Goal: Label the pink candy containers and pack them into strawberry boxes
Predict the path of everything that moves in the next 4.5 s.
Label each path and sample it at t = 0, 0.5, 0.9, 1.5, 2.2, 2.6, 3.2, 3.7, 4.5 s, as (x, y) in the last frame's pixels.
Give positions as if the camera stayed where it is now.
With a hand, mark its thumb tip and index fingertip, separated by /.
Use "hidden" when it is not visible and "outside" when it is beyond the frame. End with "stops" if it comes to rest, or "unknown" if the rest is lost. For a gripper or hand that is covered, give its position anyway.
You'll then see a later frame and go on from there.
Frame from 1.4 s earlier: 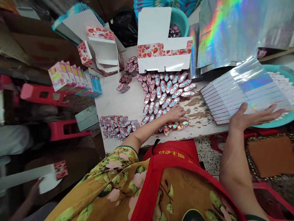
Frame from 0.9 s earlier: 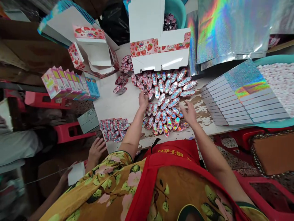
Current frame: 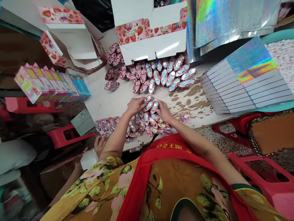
stack of flat strawberry boxes: (149, 28) (149, 28) (149, 28) (141, 15) outside outside stops
bunch of foil-labeled pink candy containers: (151, 118) (140, 123) (139, 122) (148, 121) stops
small bunch of foil-labeled pink candy containers: (184, 76) (184, 76) (184, 76) (184, 76) (184, 76) (184, 76) (180, 77) (182, 79) (180, 94)
left hand: (147, 104)/(147, 98) (139, 105)/(136, 98) (141, 104)/(140, 101) unknown
right hand: (155, 109)/(156, 100) (176, 113)/(183, 106) (155, 118)/(159, 110) (174, 95)/(175, 91) (176, 87)/(178, 87) (176, 89)/(178, 86) (177, 87)/(189, 69) (179, 90)/(191, 69) (184, 92)/(189, 82)

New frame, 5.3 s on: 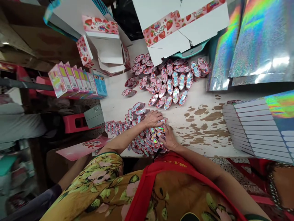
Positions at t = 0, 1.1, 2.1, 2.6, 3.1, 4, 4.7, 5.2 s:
large bunch of pink candy containers: (168, 88) (167, 89) (184, 114) (187, 120) (187, 120) (187, 120) (184, 113) (186, 113)
small bunch of pink candy containers: (142, 64) (142, 64) (142, 64) (144, 60) (159, 76) (172, 89) (171, 93) (179, 94)
left hand: (164, 123)/(161, 119) (141, 81)/(137, 82) (187, 98)/(190, 95) (145, 55)/(139, 50) (155, 63)/(154, 61) (163, 65)/(159, 59) (180, 82)/(181, 81) (165, 90)/(166, 92)
right hand: (158, 138)/(162, 125) (192, 88)/(196, 80) (196, 106)/(206, 103) (198, 70)/(204, 62) (186, 66)/(188, 65) (169, 75)/(169, 68) (180, 87)/(185, 86) (200, 80)/(208, 76)

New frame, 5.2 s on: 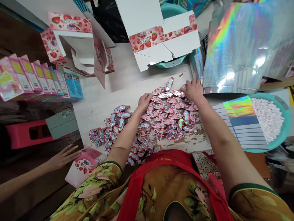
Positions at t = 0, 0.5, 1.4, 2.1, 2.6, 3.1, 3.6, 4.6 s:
holographic label sheet: (239, 124) (239, 124) (239, 124) (239, 124) (238, 136) (256, 144) (248, 119) (251, 119)
small bunch of pink candy containers: (163, 98) (168, 99) (173, 105) hidden hidden hidden hidden hidden
holographic label strip: hidden hidden hidden hidden hidden hidden (195, 128) (186, 115)
right hand: (180, 87)/(186, 84) (183, 95)/(186, 91) (164, 139)/(168, 129) (177, 142)/(179, 136) (279, 144)/(266, 142) outside (284, 118)/outside (190, 115)/(189, 117)

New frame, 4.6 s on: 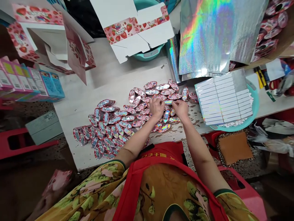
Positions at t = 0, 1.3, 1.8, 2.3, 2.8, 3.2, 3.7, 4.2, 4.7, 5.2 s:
holographic label sheet: (224, 98) (224, 99) (206, 120) (196, 104) (196, 104) (196, 104) (196, 104) (196, 111) (196, 111) (193, 109)
holographic label strip: hidden hidden hidden (158, 98) (149, 90) (151, 84) stops
left hand: (162, 102)/(163, 104) (167, 102)/(167, 103) (210, 99)/(217, 97) (155, 99)/(153, 100) (145, 88)/(143, 89) (143, 89)/(145, 89) (144, 86)/(142, 85) (197, 90)/(200, 89) (195, 96)/(195, 98) (179, 92)/(177, 93)
right hand: (173, 103)/(172, 105) (256, 90)/(261, 92) (213, 99)/(210, 101) (209, 85)/(211, 81) (150, 88)/(154, 92) (156, 83)/(157, 85) (163, 78)/(163, 75) (201, 91)/(206, 90) (203, 89)/(204, 91) (202, 88)/(202, 86)

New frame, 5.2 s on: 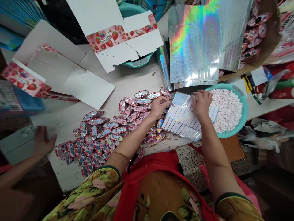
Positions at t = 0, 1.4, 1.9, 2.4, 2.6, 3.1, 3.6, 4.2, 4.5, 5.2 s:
holographic label sheet: (186, 118) (188, 118) (188, 118) (200, 116) (207, 114) (207, 114) (207, 114) (201, 118) (200, 120) (201, 120)
left hand: (170, 102)/(169, 102) (178, 102)/(179, 100) (185, 106)/(186, 106) (153, 101)/(148, 102) (155, 103)/(151, 104) (153, 102)/(154, 104) (153, 100)/(152, 99) (196, 98)/(196, 99) (208, 92)/(211, 91) (202, 97)/(205, 95)
right hand: (193, 96)/(193, 94) (195, 98)/(193, 97) (198, 99)/(195, 101) (201, 94)/(205, 89) (168, 102)/(166, 101) (164, 100)/(164, 103) (169, 98)/(167, 96) (208, 93)/(211, 95) (209, 95)/(209, 95) (208, 94)/(205, 96)

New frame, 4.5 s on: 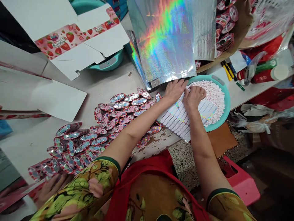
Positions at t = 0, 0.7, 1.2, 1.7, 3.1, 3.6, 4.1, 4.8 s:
holographic label sheet: (181, 117) (183, 116) (187, 111) (186, 111) (185, 112) (184, 112) (183, 113) (188, 113)
holographic label strip: hidden hidden (155, 99) (132, 112) (147, 106) hidden hidden hidden
left hand: (186, 86)/(189, 84) (180, 91)/(184, 89) (158, 101)/(157, 103) (129, 112)/(125, 112) (144, 106)/(144, 108) (171, 92)/(173, 90) (170, 96)/(171, 93) (137, 106)/(134, 107)
right hand: (188, 89)/(188, 88) (186, 87)/(185, 90) (191, 80)/(192, 81) (136, 111)/(139, 112) (188, 83)/(191, 85) (177, 90)/(177, 93) (175, 91)/(175, 95) (179, 87)/(181, 82)

